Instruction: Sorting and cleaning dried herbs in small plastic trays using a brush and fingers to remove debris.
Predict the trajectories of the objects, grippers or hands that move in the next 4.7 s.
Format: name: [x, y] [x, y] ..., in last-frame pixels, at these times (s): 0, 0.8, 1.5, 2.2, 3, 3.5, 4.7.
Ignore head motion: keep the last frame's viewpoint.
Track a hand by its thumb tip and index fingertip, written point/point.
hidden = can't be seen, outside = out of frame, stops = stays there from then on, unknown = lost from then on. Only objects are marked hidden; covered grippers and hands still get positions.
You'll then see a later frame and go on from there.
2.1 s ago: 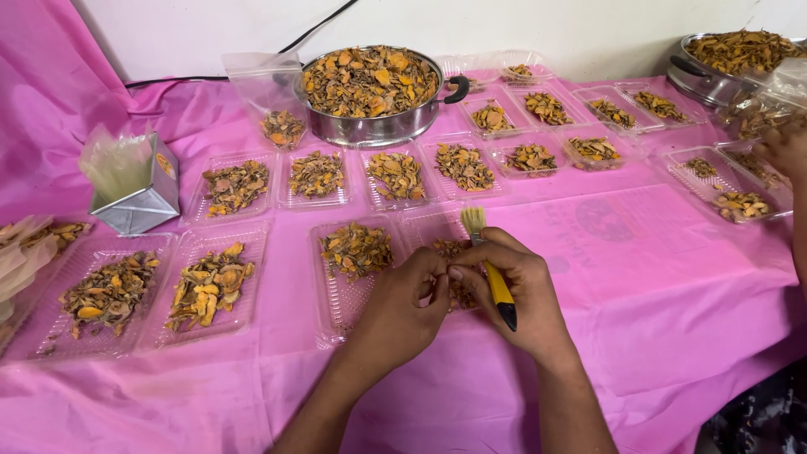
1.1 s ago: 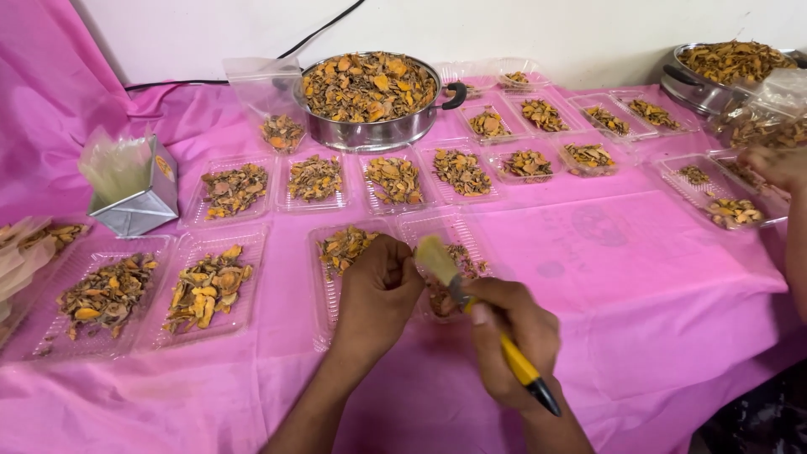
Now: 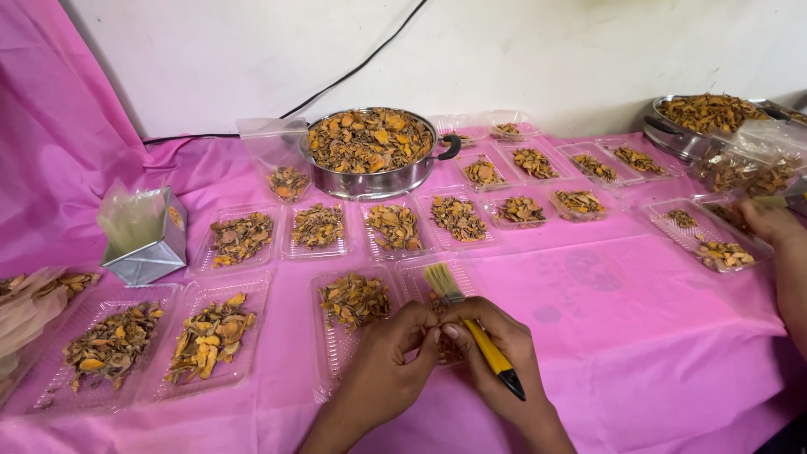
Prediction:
yellow-handled paintbrush: [477, 334] [467, 345] [517, 364] [525, 352] [468, 324] [472, 326] [486, 331]
small dried herb slice: [436, 324] [436, 325] [420, 323] hidden hidden hidden hidden
left hand: [441, 335]/[437, 342] [434, 331]/[436, 344] [403, 344]/[403, 341] [359, 315]/[365, 325] [375, 308]/[376, 321] [374, 313]/[375, 323] [426, 343]/[420, 350]
right hand: [451, 325]/[445, 325] [448, 333]/[441, 324] [504, 349]/[511, 317] [503, 335]/[492, 323] [448, 361]/[430, 349] [448, 355]/[441, 350] [451, 340]/[449, 345]

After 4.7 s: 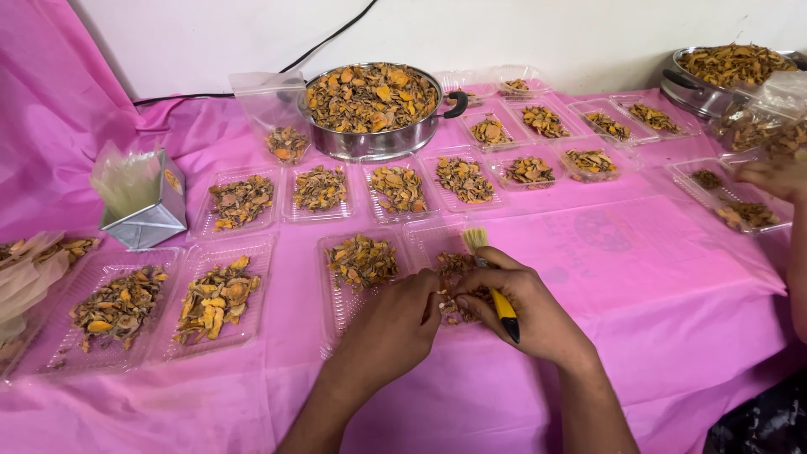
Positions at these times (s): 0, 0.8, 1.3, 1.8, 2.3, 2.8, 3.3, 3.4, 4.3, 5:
yellow-handled paintbrush: [494, 289] [486, 293] [514, 334] [509, 328] [482, 343] [483, 306] [526, 341] [510, 337] [500, 247] [466, 239]
left hand: [432, 302]/[426, 309] [436, 304]/[432, 307] [423, 285]/[416, 292] [418, 286]/[416, 292] [417, 282]/[415, 289] [434, 300]/[432, 306] [430, 286]/[429, 296] [428, 290]/[429, 293] [355, 258]/[359, 256] [362, 258]/[362, 276]
right hand: [458, 298]/[456, 303] [460, 286]/[456, 269] [502, 310]/[492, 291] [497, 300]/[482, 286] [462, 324]/[451, 309] [456, 292]/[447, 283] [498, 326]/[504, 291] [479, 320]/[472, 300] [501, 276]/[454, 244] [467, 261]/[443, 261]

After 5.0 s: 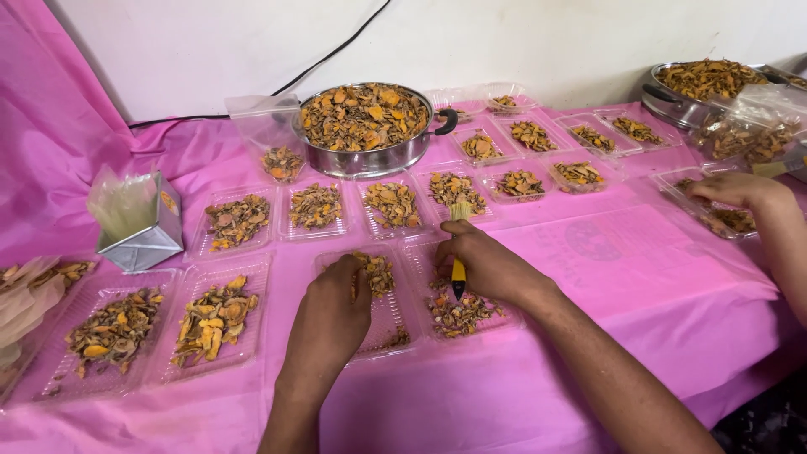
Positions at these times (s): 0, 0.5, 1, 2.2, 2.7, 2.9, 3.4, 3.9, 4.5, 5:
yellow-handled paintbrush: [459, 256] [465, 256] [471, 261] [466, 259] [480, 291] [478, 295] [503, 324] [480, 347] [473, 311] [477, 313]
small dried herb slice: hidden hidden hidden hidden [441, 287] [441, 288] hidden hidden [429, 294] [436, 302]
left hand: [358, 279]/[358, 296] [395, 287]/[394, 301] [390, 287]/[384, 309] [394, 291]/[396, 304] [431, 296]/[443, 297] [431, 294]/[442, 296] [410, 294]/[409, 306] [411, 284]/[416, 303] [425, 297]/[422, 315] [431, 310]/[433, 322]
right hand: [461, 277]/[437, 278] [458, 288]/[441, 275] [471, 283]/[447, 285] [450, 287]/[446, 271] [448, 298]/[447, 286] [443, 304]/[443, 293] [500, 311]/[481, 278] [462, 327]/[446, 325] [440, 306]/[440, 288] [445, 305]/[443, 295]

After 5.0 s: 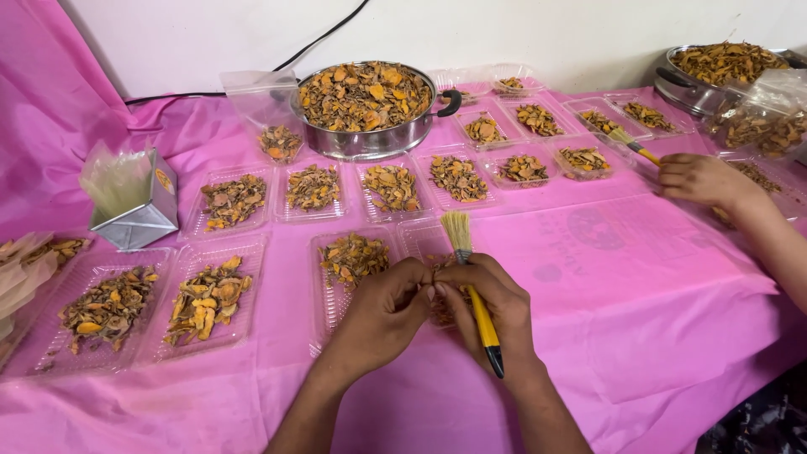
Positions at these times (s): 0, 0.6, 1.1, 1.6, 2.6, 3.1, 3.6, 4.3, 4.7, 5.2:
yellow-handled paintbrush: [474, 295] [479, 296] [484, 299] [499, 326] [506, 265] [480, 279] [482, 285] [500, 276] [485, 286] [485, 338]
small dried herb slice: hidden hidden hidden hidden hidden hidden hidden [451, 278] [438, 276] [416, 268]
left hand: [428, 292]/[429, 303] [435, 288]/[441, 299] [433, 290]/[438, 302] [413, 284]/[426, 287] [354, 259]/[363, 249] [361, 254]/[366, 253] [385, 258]/[391, 258] [438, 289]/[441, 294] [433, 286]/[438, 290] [412, 272]/[409, 287]
right hand: [442, 287]/[440, 276] [449, 285]/[445, 273] [449, 287]/[444, 274] [471, 308]/[472, 280] [496, 278]/[470, 279] [456, 302]/[449, 298] [455, 310]/[456, 306] [472, 286]/[462, 284] [446, 289]/[438, 277] [458, 311]/[449, 307]

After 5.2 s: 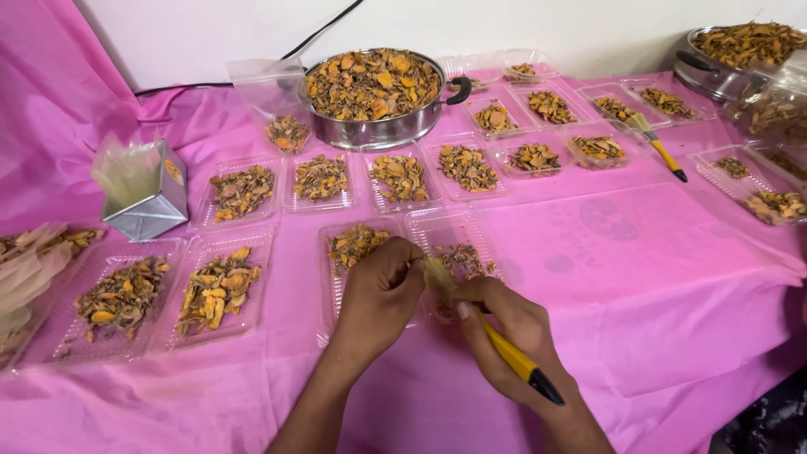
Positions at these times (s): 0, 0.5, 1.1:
yellow-handled paintbrush: [492, 333] [488, 337] [487, 304]
small dried herb slice: [422, 261] [427, 262] [441, 279]
left hand: [418, 265]/[415, 280] [419, 268]/[424, 284] [434, 284]/[433, 300]
right hand: [465, 306]/[455, 301] [464, 309]/[453, 303] [455, 289]/[451, 280]

